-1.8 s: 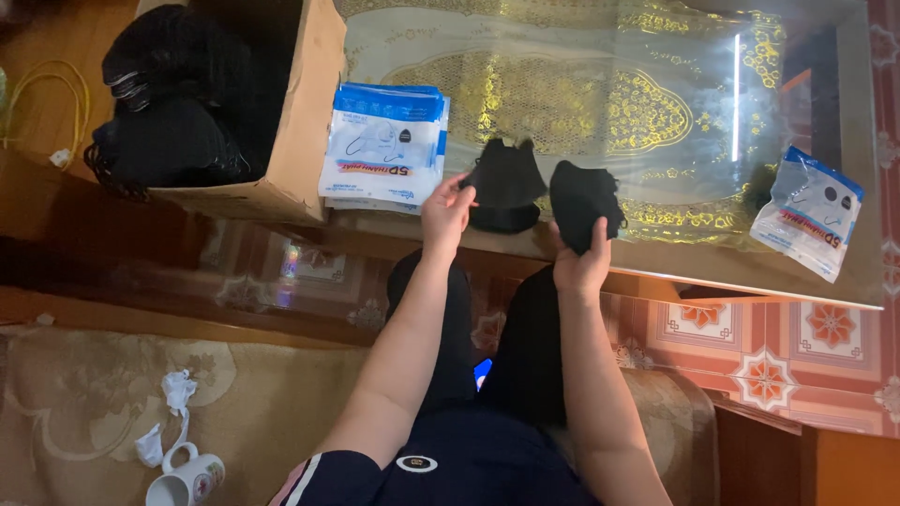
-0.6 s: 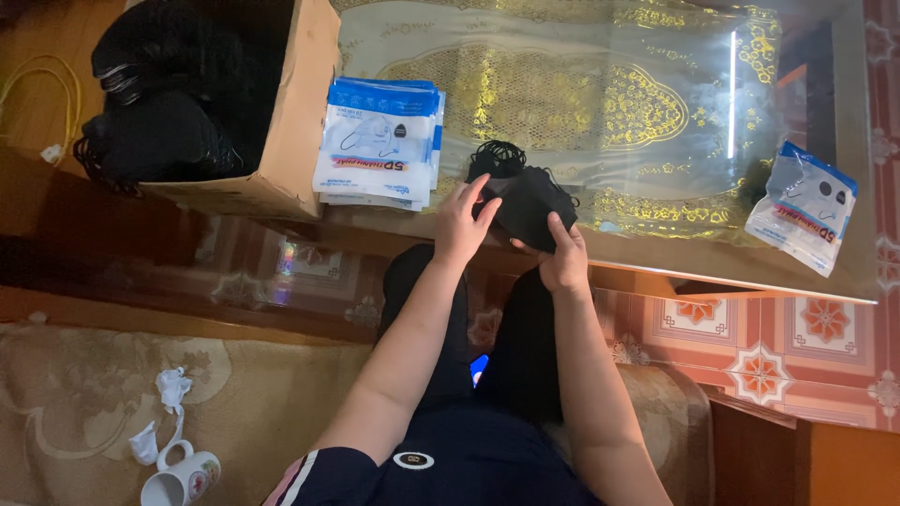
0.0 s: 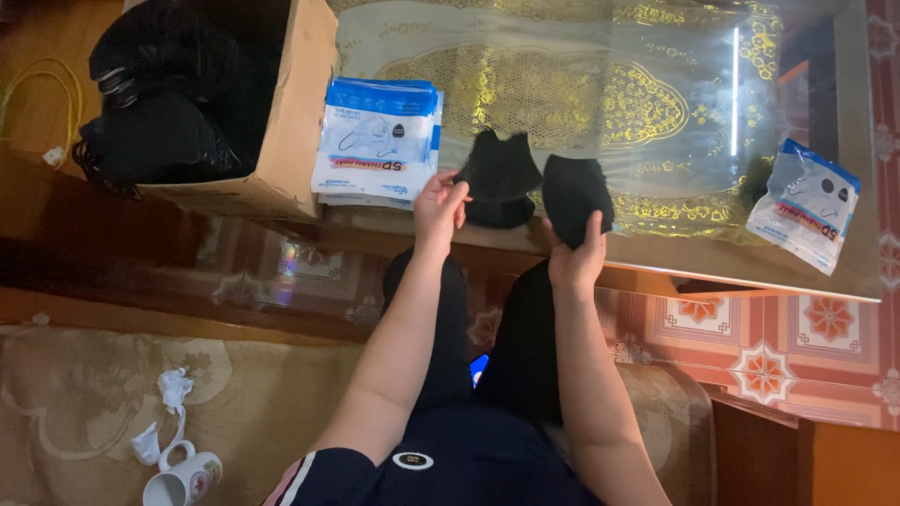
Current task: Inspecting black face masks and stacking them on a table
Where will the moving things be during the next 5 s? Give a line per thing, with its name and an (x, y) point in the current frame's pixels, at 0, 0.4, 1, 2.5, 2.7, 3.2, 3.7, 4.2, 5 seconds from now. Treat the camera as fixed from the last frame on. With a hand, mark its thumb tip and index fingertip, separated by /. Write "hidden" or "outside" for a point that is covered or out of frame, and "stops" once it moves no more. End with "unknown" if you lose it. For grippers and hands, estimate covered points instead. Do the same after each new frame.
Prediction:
handful of black face masks: (577, 198) (568, 200) (530, 210) (563, 204) (538, 211) (532, 212) (536, 209) (565, 205) (549, 210)
black face mask: hidden hidden (525, 209) (496, 184) (494, 174) (494, 174) (494, 174) hidden hidden
black face mask: hidden hidden hidden hidden (536, 211) (529, 212) (533, 208) (508, 179) (491, 185)
left hand: (464, 184)/(459, 177) (461, 196)/(458, 183) (490, 191)/(482, 176) (464, 193)/(460, 178) (477, 187)/(474, 173) (499, 200)/(495, 182) (503, 201)/(494, 181) (469, 182)/(464, 179) (464, 196)/(459, 181)
right hand: (601, 210)/(595, 203) (597, 210)/(584, 203) (552, 211)/(544, 207) (592, 207)/(576, 201) (572, 209)/(553, 206) (557, 210)/(546, 211) (557, 209)/(548, 209) (576, 210)/(570, 207) (583, 208)/(567, 208)

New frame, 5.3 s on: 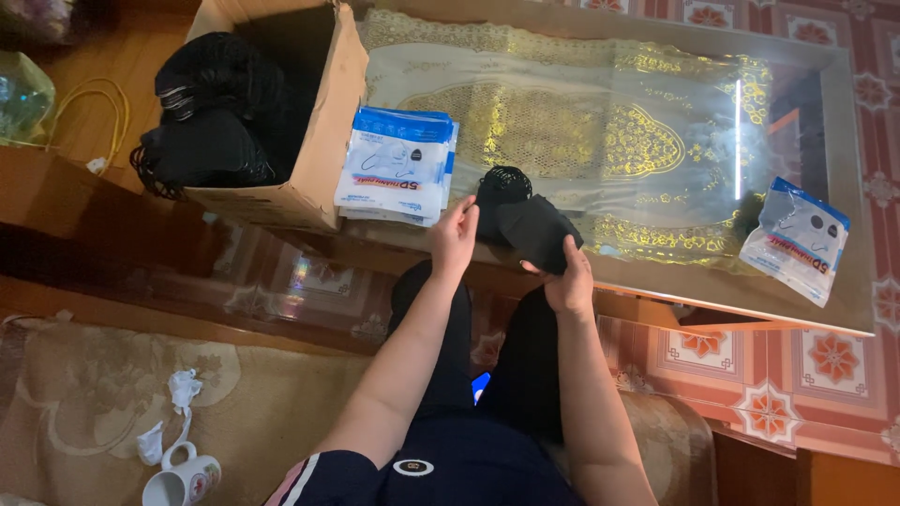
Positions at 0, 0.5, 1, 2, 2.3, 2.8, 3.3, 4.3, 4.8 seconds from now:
handful of black face masks: (540, 233) (541, 236) (573, 225) (535, 235) (535, 236) (548, 232) (578, 224) (536, 233) (567, 230)
black face mask: (539, 232) (534, 233) (504, 190) (501, 197) (501, 197) (501, 197) hidden hidden hidden
black face mask: hidden hidden hidden (532, 234) (533, 236) (527, 228) (503, 209) (503, 196) hidden
black face mask: hidden hidden hidden hidden hidden hidden (576, 222) (530, 231) (513, 208)
left hand: (475, 209)/(472, 198) (499, 225)/(496, 211) (471, 202)/(471, 198) (494, 219)/(489, 198) (505, 227)/(497, 207) (488, 222)/(486, 217) (473, 221)/(472, 207) (495, 224)/(493, 209) (475, 205)/(474, 201)
right hand: (570, 236)/(559, 237) (561, 234)/(552, 235) (596, 236)/(589, 231) (551, 235)/(548, 233) (548, 237)/(546, 233) (558, 235)/(555, 236) (597, 237)/(598, 232) (552, 236)/(550, 234) (579, 234)/(574, 232)

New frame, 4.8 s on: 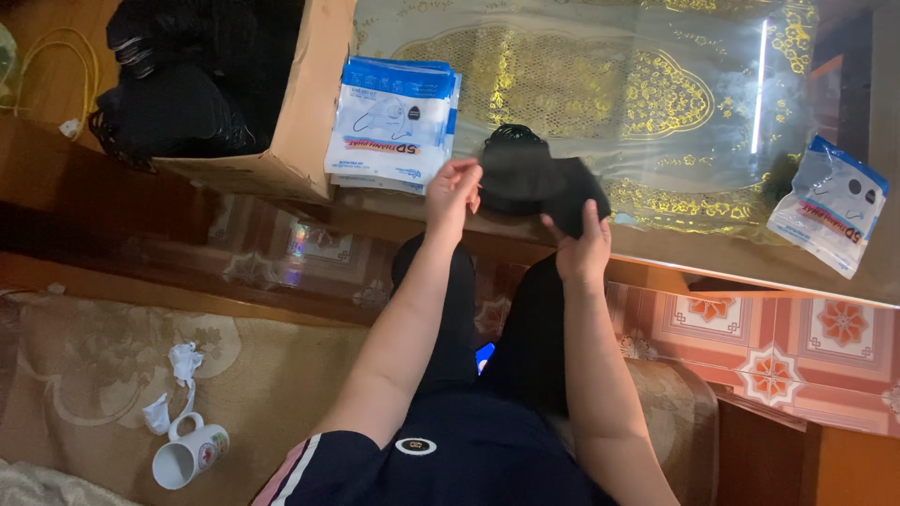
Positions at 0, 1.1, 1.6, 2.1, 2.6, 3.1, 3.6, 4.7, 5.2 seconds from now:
handful of black face masks: (578, 195) (546, 201) (546, 203) (569, 198) (583, 196) (569, 201) (523, 202) (525, 176) hidden
black face mask: hidden (544, 201) (540, 200) (531, 195) (508, 169) (505, 172) (507, 156) hidden hidden
left hand: (478, 170)/(478, 164) (479, 175)/(475, 164) (505, 187)/(498, 175) (487, 184)/(486, 179) (471, 176)/(471, 167) (471, 184)/(472, 168) (487, 183)/(484, 172) (465, 174)/(466, 168) (498, 189)/(473, 176)
right hand: (592, 200)/(586, 198) (572, 202)/(561, 200) (561, 202)/(555, 199) (583, 202)/(576, 196) (608, 209)/(601, 200) (601, 202)/(586, 198) (551, 196)/(538, 194) (544, 177)/(553, 172) (515, 199)/(545, 185)

